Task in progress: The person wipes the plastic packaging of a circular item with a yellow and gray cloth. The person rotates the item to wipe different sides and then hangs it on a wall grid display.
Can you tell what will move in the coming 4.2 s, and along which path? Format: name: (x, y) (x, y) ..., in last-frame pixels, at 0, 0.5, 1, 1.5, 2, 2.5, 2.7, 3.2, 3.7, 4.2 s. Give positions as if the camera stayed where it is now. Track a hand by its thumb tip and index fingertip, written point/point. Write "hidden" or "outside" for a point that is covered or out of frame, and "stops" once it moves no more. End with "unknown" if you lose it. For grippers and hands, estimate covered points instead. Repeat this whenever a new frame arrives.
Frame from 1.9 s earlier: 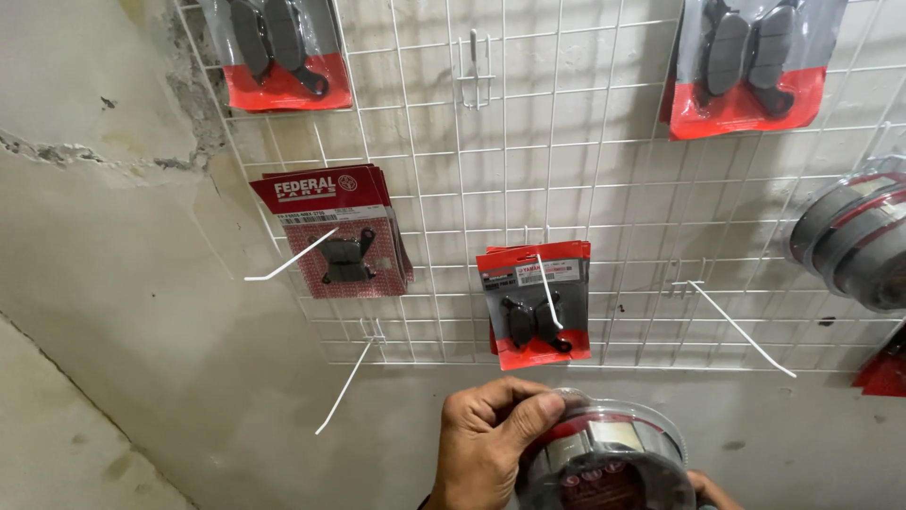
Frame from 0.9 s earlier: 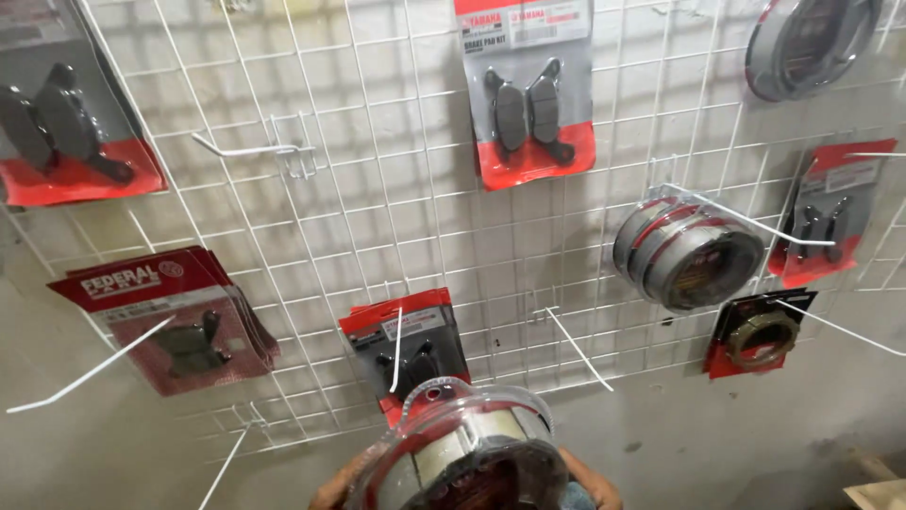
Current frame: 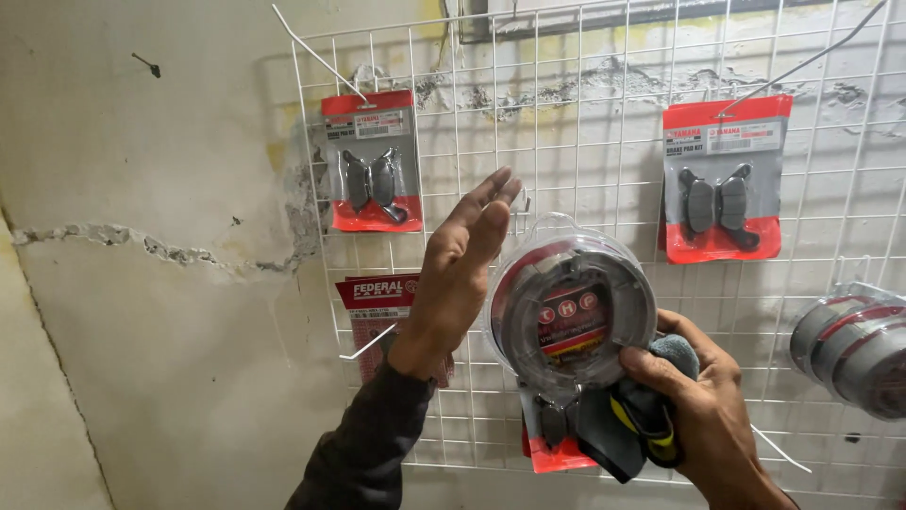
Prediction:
round brake shoe pack in clear plastic: (573, 312) (562, 287) (556, 286) (542, 283) (533, 280) (521, 264) (534, 257) (549, 248) (591, 244) (591, 244)
yellow and gray cloth: (634, 411) (623, 381) (618, 379) (602, 359) (617, 360) (699, 435) (761, 443) outside outside outside
left hand: (495, 215)/(505, 173) (498, 196)/(542, 196) (514, 203)/(535, 199) (521, 275)/(494, 206) (512, 265)/(509, 221) (505, 252)/(505, 210) (518, 240)/(513, 208) (534, 224)/(529, 206) (905, 312)/outside outside
right hand: (632, 360)/(624, 322) (621, 332)/(613, 298) (613, 326)/(607, 299) (593, 315)/(591, 296) (601, 320)/(604, 294) (687, 382)/(664, 352) (726, 397)/(703, 368) outside outside outside

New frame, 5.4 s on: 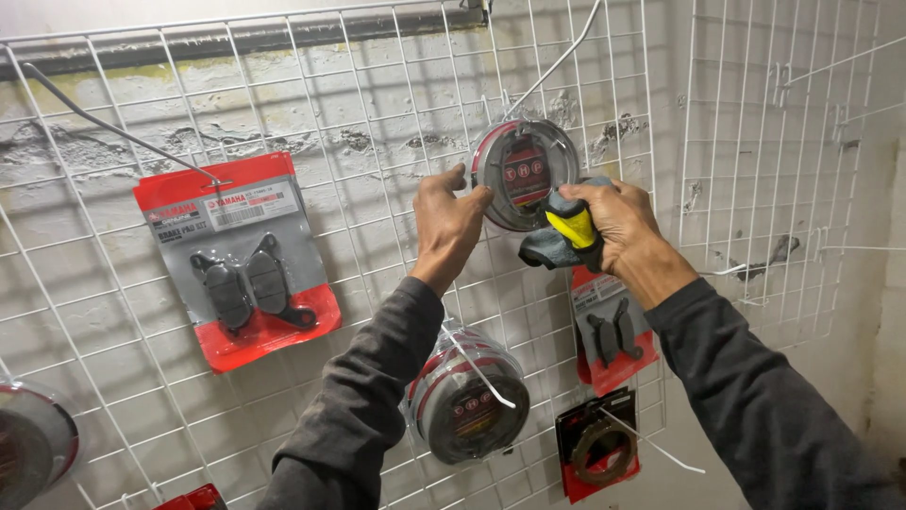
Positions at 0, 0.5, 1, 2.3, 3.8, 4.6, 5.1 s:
round brake shoe pack in clear plastic: (525, 174) (527, 177) (534, 171) (601, 116) (656, 102) (649, 223) (607, 356)
yellow and gray cloth: (568, 231) (579, 232) (590, 225) (704, 195) (761, 182) (739, 318) (710, 446)
left hand: (486, 194)/(459, 167) (476, 165)/(455, 139) (471, 120)/(502, 98) (510, 125)/(503, 102) (512, 125)/(505, 133) (505, 123)/(497, 113) (521, 306)/(470, 176)
right hand: (567, 191)/(578, 190) (574, 178)/(572, 193) (590, 169)/(588, 178) (711, 104)/(677, 124) (751, 100)/(722, 98) (726, 234)/(707, 273) (708, 414)/(699, 357)

